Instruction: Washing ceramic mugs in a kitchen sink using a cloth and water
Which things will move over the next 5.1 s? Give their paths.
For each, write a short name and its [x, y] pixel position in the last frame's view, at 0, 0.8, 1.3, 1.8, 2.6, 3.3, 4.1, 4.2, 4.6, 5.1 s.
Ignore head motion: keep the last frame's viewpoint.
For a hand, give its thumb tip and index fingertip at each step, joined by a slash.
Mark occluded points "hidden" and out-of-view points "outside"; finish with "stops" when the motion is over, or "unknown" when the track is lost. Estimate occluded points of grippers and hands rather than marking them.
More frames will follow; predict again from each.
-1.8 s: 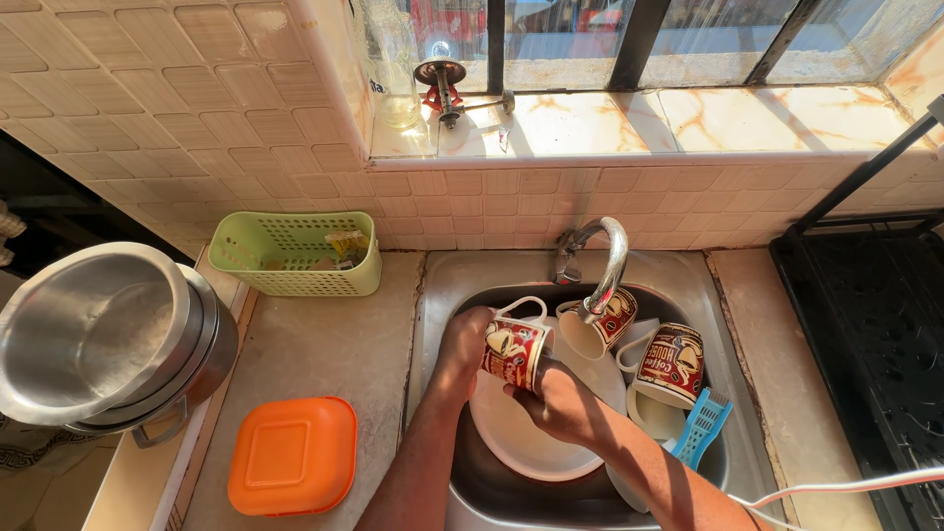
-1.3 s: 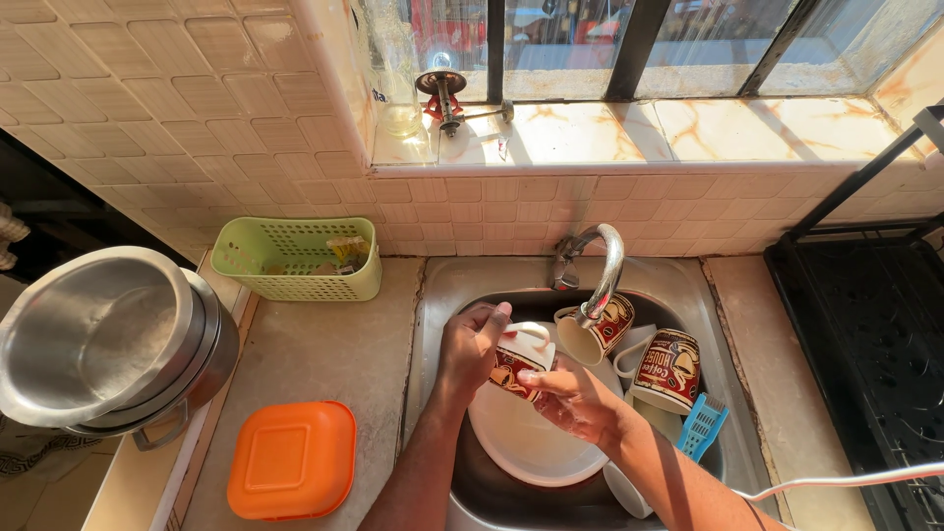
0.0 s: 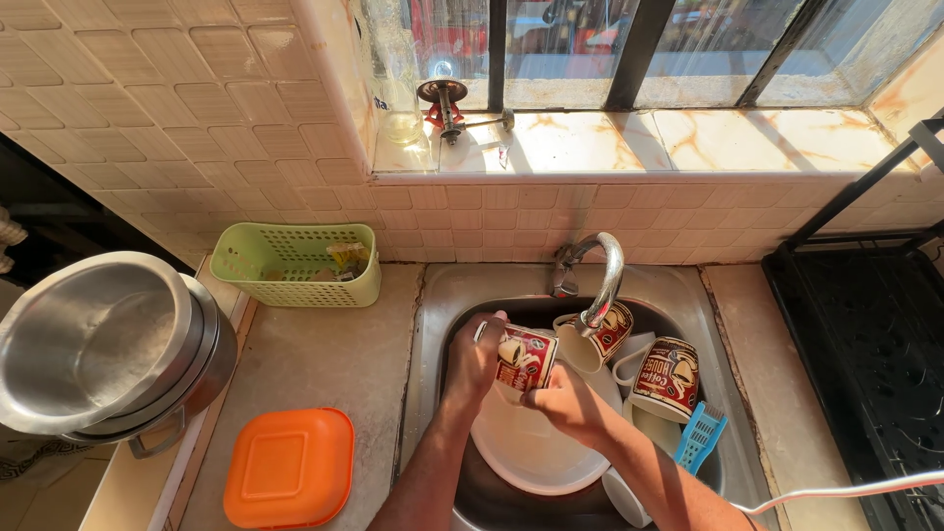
left hand: [501, 314]/[509, 326] [495, 326]/[503, 326] [490, 326]/[500, 324] [488, 328]/[495, 327] [485, 328]/[492, 326] [483, 329]/[491, 328] [514, 321]/[519, 329] [519, 320]/[518, 331] [513, 317]/[512, 330] [528, 329]/[517, 331]
right hand: [502, 396]/[485, 363] [526, 411]/[502, 390] [527, 412]/[497, 385] [525, 409]/[505, 393] [516, 408]/[501, 381] [521, 408]/[505, 387] [530, 406]/[512, 394] [532, 409]/[517, 403] [531, 404]/[494, 376] [527, 405]/[507, 371]

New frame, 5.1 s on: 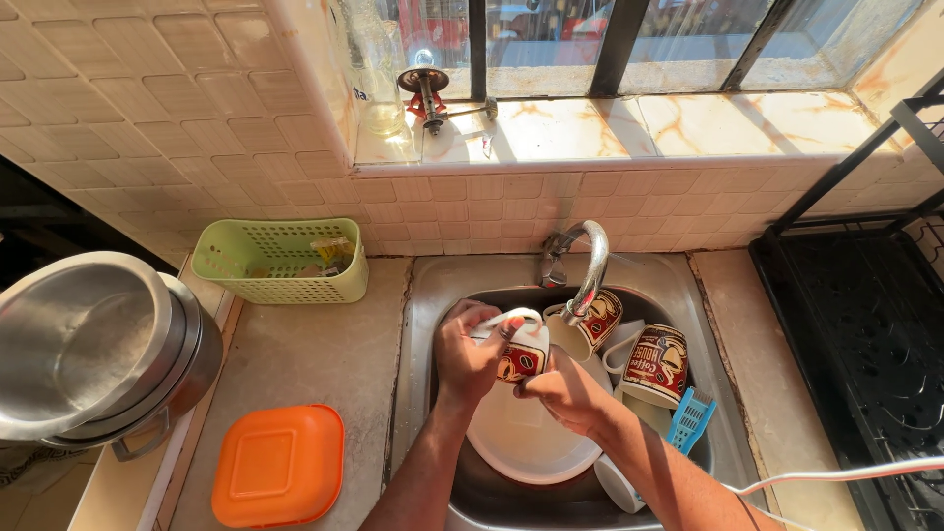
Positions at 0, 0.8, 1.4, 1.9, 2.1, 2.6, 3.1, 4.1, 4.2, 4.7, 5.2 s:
left hand: [515, 319]/[505, 322] [507, 310]/[494, 322] [507, 308]/[500, 329] [491, 309]/[500, 318] [485, 308]/[496, 313] [504, 306]/[503, 305] [490, 300]/[501, 317] [488, 315]/[499, 304] [486, 310]/[499, 295] [498, 311]/[500, 318] [479, 306]/[489, 302]
right hand: [516, 395]/[496, 362] [514, 396]/[511, 396] [494, 393]/[497, 398] [486, 382]/[487, 389] [500, 365]/[493, 342] [522, 341]/[505, 331] [488, 375]/[484, 381] [498, 379]/[486, 361] [499, 368]/[489, 346] [493, 389]/[512, 401] [515, 392]/[496, 363]

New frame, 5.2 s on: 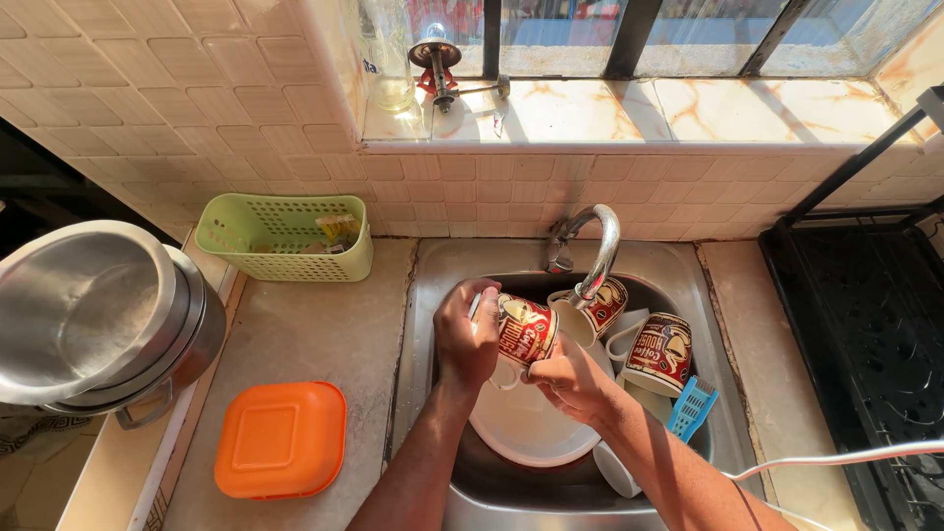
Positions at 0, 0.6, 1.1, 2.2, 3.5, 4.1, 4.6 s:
red patterned ceramic coffee mug: [524, 330] [523, 334] [516, 340] [511, 333] [551, 343] [520, 327] [548, 342]
purple dishcloth: hidden hidden hidden [572, 313] [566, 329] [526, 339] [560, 338]
left hand: [486, 290]/[497, 288] [512, 293]/[510, 320] [498, 301]/[507, 302] [498, 307]/[524, 301] [555, 320]/[555, 294] [507, 300]/[509, 289] [550, 300]/[561, 309]
right hand: [520, 377]/[502, 348] [517, 359]/[504, 359] [510, 381]/[497, 367] [542, 311]/[542, 297] [569, 304]/[565, 288] [518, 320]/[529, 300] [574, 330]/[567, 307]

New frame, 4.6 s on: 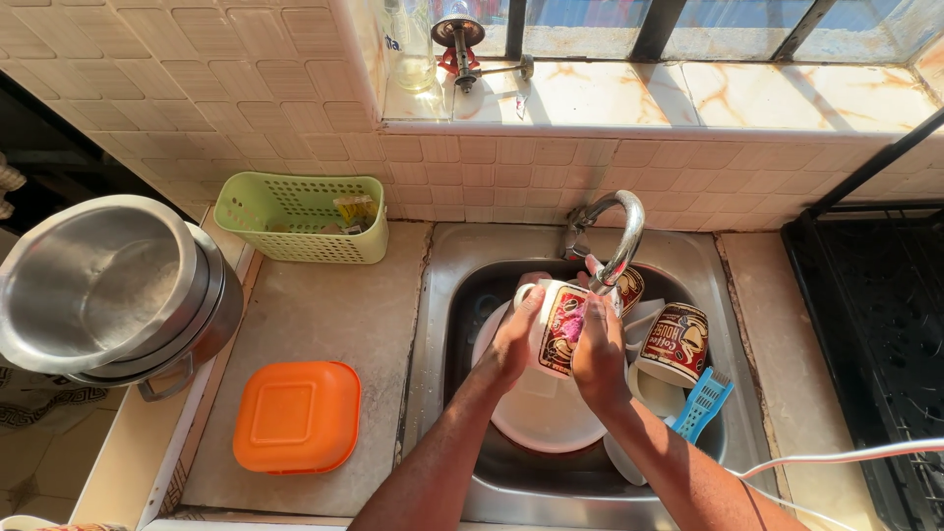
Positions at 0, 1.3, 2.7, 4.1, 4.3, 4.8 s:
red patterned ceramic coffee mug: [561, 327] [520, 301] [525, 311] [532, 316] [525, 319] [504, 299]
purple dishcloth: [572, 324] [544, 314] [529, 325] [555, 311] [547, 312] [521, 326]
left hand: [566, 284]/[576, 294] [491, 267]/[516, 263] [503, 271]/[514, 271] [498, 276]/[519, 281] [489, 283]/[506, 287] [470, 282]/[479, 268]
right hand: [587, 316]/[580, 293] [543, 293]/[547, 254] [536, 290]/[545, 258] [554, 271]/[546, 244] [548, 276]/[529, 250] [528, 296]/[507, 323]

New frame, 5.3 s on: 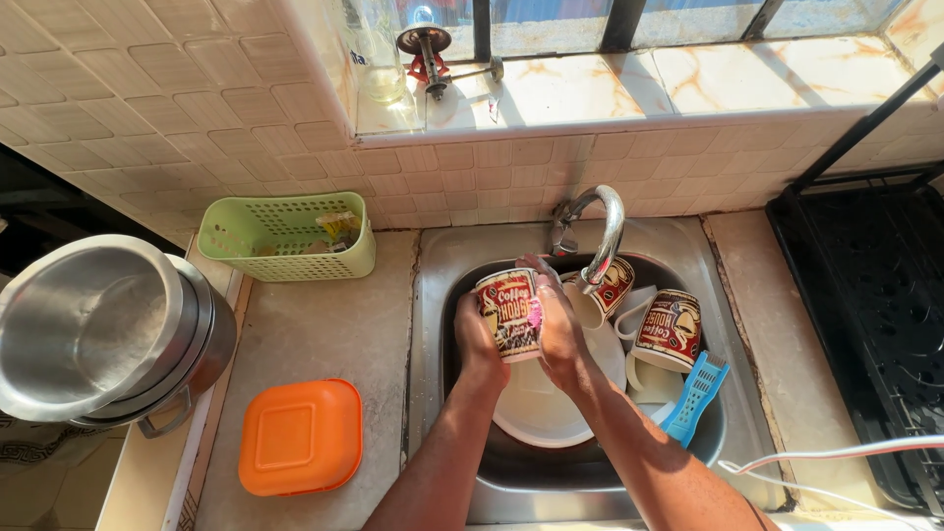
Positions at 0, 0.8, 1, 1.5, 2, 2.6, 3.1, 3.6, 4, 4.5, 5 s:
red patterned ceramic coffee mug: [510, 313] [524, 312] [535, 320] [505, 307] [505, 302] [537, 322] [518, 320] [529, 323] [524, 321] [493, 307] [481, 295]
purple dishcloth: [535, 314] [539, 312] [559, 300] [518, 326] [518, 325] [559, 303] [526, 325] [546, 308] [536, 320] [502, 332] [493, 332]
left hand: [487, 290]/[500, 286] [524, 283]/[521, 267] [530, 284]/[535, 276] [490, 273]/[506, 278] [494, 267]/[494, 261] [526, 282]/[525, 266] [512, 279]/[517, 269] [529, 287]/[521, 269] [520, 285]/[518, 277] [487, 268]/[494, 270] [474, 268]/[471, 275]
right hand: [539, 277]/[523, 255] [547, 285]/[552, 254] [552, 284]/[552, 255] [517, 287]/[514, 262] [531, 288]/[526, 264] [552, 273]/[539, 264] [534, 289]/[521, 263] [547, 291]/[540, 266] [547, 290]/[537, 273] [504, 313]/[487, 279] [479, 295]/[485, 268]

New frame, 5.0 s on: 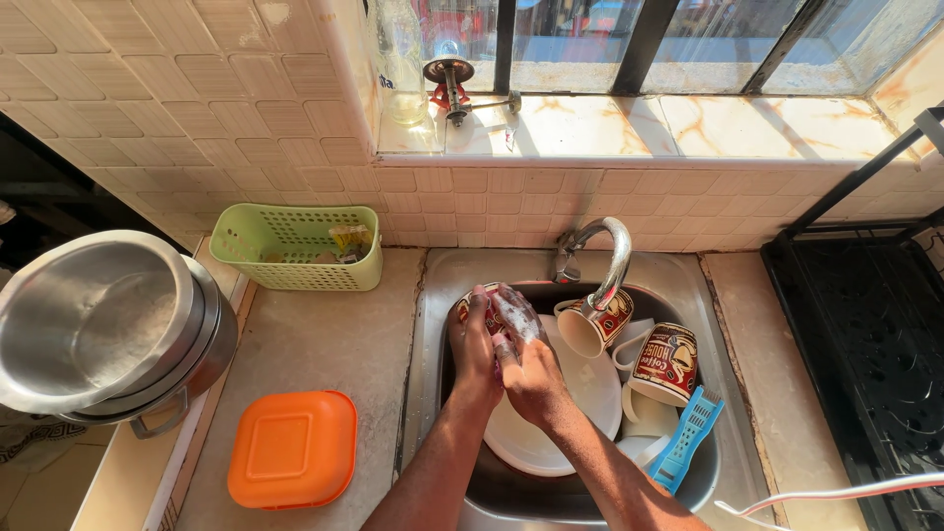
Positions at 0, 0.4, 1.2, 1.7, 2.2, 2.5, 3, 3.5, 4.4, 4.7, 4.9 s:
red patterned ceramic coffee mug: [487, 314] [531, 342] [490, 317] [479, 312] [486, 315] [493, 319] [492, 317] [491, 319] [500, 322] stops
purple dishcloth: [499, 351] [545, 333] [507, 337] [501, 349] [506, 345] [519, 339] [519, 340] [526, 330] stops
left hand: [481, 287]/[477, 295] [532, 306]/[526, 298] [472, 288]/[471, 297] [466, 295]/[465, 312] [479, 288]/[508, 292] [480, 303]/[506, 300] [492, 298]/[519, 316] [492, 299]/[504, 309] [496, 296]/[517, 313] [497, 300]/[520, 319] [492, 302]/[515, 312]
right hand: [487, 313]/[494, 288] [553, 306]/[544, 275] [504, 330]/[503, 294] [494, 318]/[478, 317] [493, 318]/[486, 316] [508, 321]/[501, 293] [490, 344]/[499, 300] [508, 331]/[504, 305] [501, 332]/[517, 301] [499, 333]/[518, 298] [510, 315]/[513, 294]

